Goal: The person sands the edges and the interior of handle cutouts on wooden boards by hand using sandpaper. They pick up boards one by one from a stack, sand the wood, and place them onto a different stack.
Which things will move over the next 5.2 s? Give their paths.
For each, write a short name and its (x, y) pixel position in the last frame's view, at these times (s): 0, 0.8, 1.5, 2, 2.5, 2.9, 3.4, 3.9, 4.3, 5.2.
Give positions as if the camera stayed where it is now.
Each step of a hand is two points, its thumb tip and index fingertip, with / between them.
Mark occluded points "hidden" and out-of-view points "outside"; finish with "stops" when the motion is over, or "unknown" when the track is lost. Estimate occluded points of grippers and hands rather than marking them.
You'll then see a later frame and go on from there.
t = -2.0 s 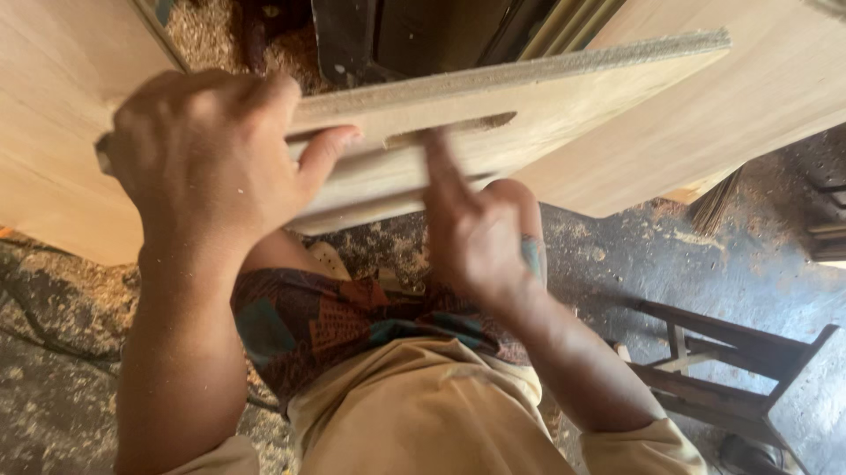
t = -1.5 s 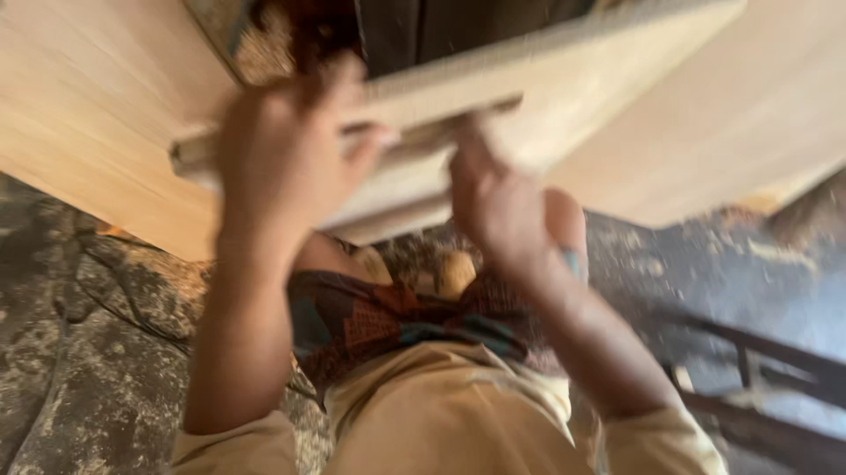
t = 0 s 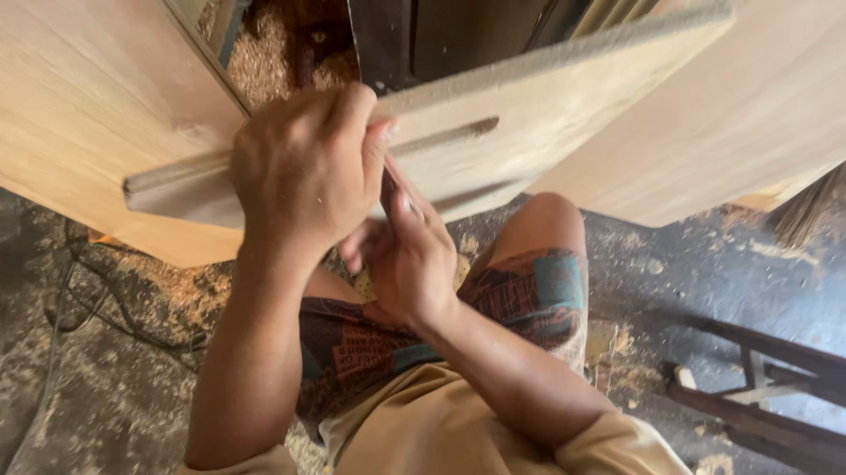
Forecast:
pale yellow wooden board with handle cutout: (430, 152) (443, 156) (456, 168) (458, 166) (463, 158) (439, 171) (431, 171) (436, 163) (450, 163) (443, 157)
folded reddish-brown sandpaper: (393, 185) (389, 173) (390, 162) (412, 166) (425, 156) (510, 140) (502, 146) (510, 135) (416, 178) (412, 149)
left hand: (388, 110)/(360, 114) (398, 105)/(373, 111) (398, 109)/(388, 88) (392, 107)/(384, 94) (404, 109)/(386, 104) (398, 112)/(388, 91) (408, 115)/(388, 106) (402, 114)/(391, 97) (407, 96)/(383, 99) (403, 108)/(375, 102)
right hand: (408, 189)/(369, 150) (384, 185)/(371, 155) (381, 159)/(368, 155) (436, 171)/(401, 135) (457, 155)/(419, 145) (526, 145)/(484, 124) (518, 139)/(483, 115) (502, 138)/(473, 107) (417, 210)/(411, 159) (452, 196)/(416, 155)

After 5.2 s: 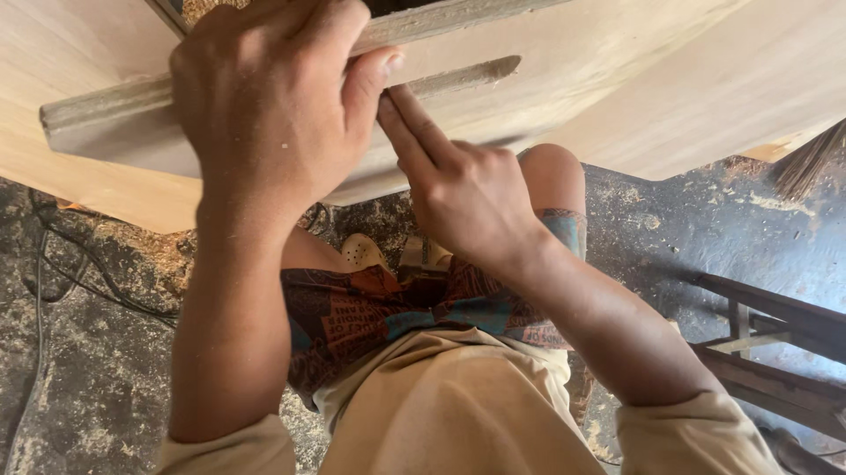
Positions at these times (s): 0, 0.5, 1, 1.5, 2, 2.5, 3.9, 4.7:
pale yellow wooden board with handle cutout: (430, 112) (426, 107) (425, 96) (429, 119) (445, 112) (453, 92) (454, 100) (344, 151)
folded reddish-brown sandpaper: (393, 106) (388, 104) (386, 121) (384, 137) (411, 133) (425, 115) (373, 97) (416, 91)
left hand: (378, 55)/(343, 48) (374, 60)/(350, 28) (374, 62)/(350, 30) (374, 59)/(354, 30) (382, 58)/(362, 35) (384, 52)/(352, 56) (312, 65)/(310, 71) (341, 36)/(298, 22)
right hand: (442, 158)/(397, 113) (407, 147)/(395, 104) (401, 130)/(398, 121) (380, 139)/(353, 102) (446, 145)/(400, 108) (469, 137)/(440, 96) (389, 164)/(357, 111) (435, 159)/(418, 130)

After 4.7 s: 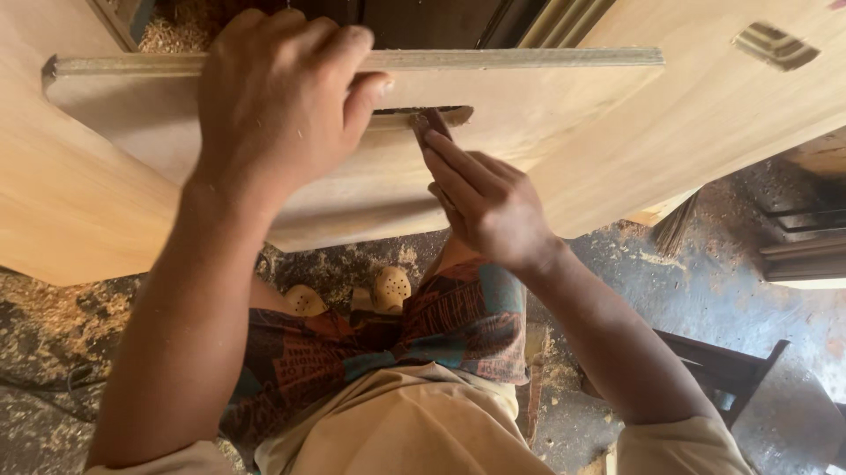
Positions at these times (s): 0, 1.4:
pale yellow wooden board with handle cutout: (370, 165) (375, 148)
folded reddish-brown sandpaper: (431, 128) (455, 131)
left hand: (387, 75)/(355, 58) (463, 156)/(446, 118)
right hand: (437, 185)/(429, 159) (465, 84)/(498, 49)

